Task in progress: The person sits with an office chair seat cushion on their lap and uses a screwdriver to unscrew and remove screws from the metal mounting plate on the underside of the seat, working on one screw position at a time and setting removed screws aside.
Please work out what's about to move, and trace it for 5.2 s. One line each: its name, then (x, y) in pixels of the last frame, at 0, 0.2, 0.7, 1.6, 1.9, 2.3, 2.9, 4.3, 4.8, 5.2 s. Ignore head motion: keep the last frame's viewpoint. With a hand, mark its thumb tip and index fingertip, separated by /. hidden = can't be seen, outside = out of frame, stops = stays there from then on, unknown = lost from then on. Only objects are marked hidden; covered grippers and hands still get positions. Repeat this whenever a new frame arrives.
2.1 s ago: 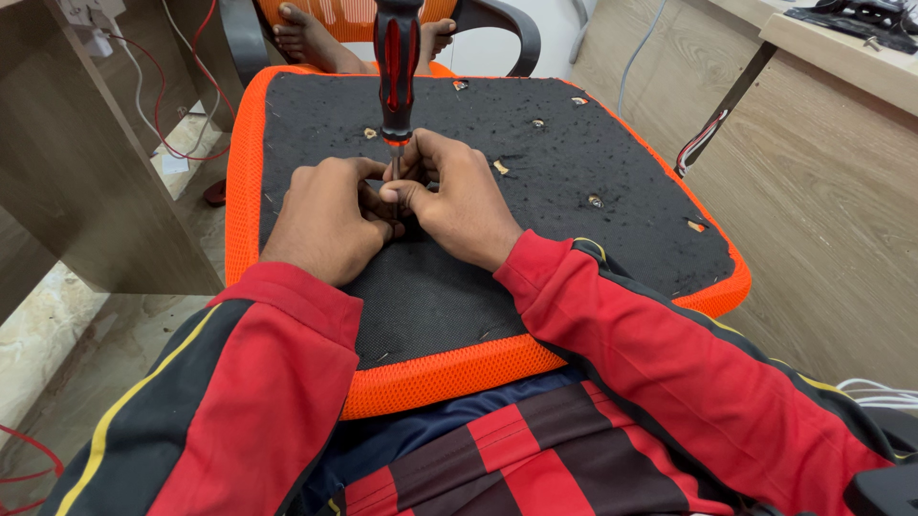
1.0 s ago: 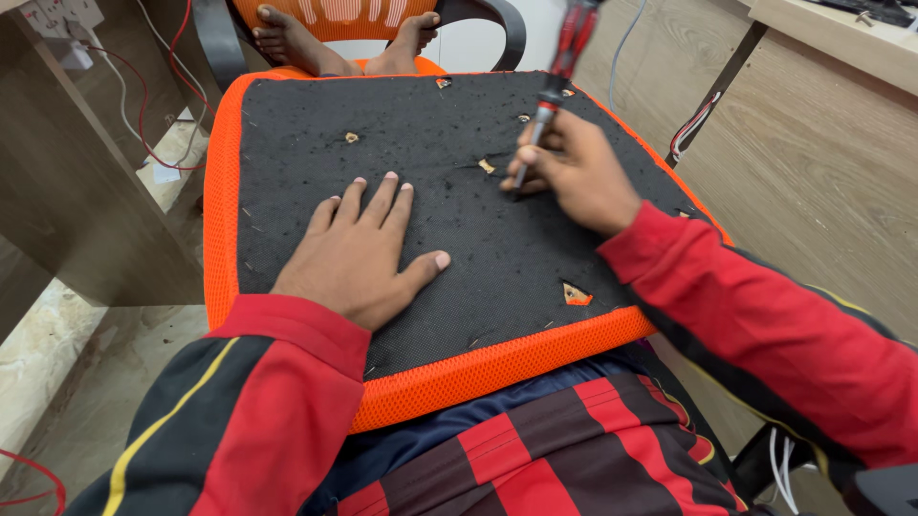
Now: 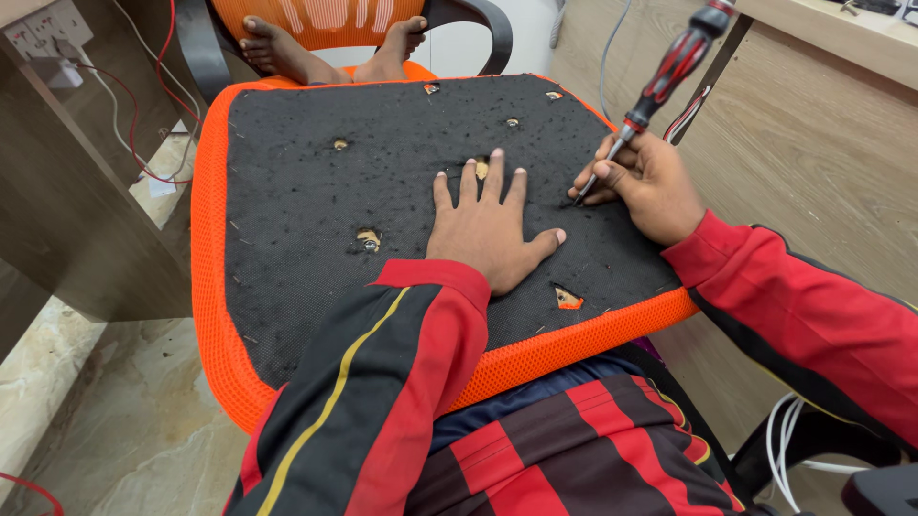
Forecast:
red and black screwdriver: (644, 109) (645, 102) (642, 105) (620, 101) (617, 102) (618, 101) (608, 96) stops
left hand: (554, 235)/(514, 170) (557, 238)/(556, 189) (591, 221)/(568, 209) (580, 237)/(562, 215) (585, 239)/(579, 203) (577, 236)/(571, 214) (568, 226)/(557, 197) (565, 227)/(537, 176) stops
right hand: (599, 163)/(601, 157) (603, 155)/(603, 152) (597, 156)/(604, 148) (596, 159)/(583, 149) (587, 161)/(589, 151) (587, 159)/(591, 150) (593, 158)/(584, 144) (591, 163)/(578, 143) (586, 166)/(578, 154) (586, 162)/(583, 151)

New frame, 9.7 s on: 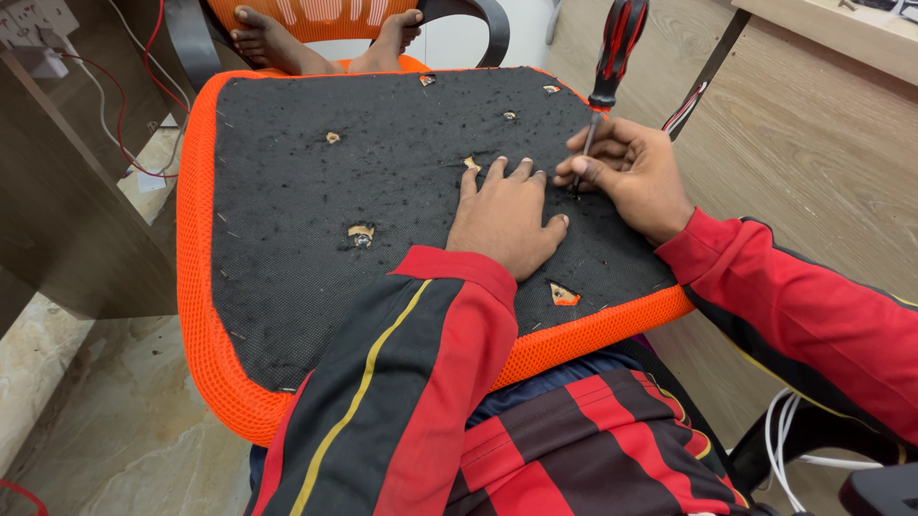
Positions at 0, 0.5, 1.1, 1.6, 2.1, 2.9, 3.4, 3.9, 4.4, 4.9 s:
red and black screwdriver: (605, 92) (591, 93) (604, 94) (606, 94) (596, 92) (604, 93) (603, 95) (609, 90) (576, 97) (602, 94)

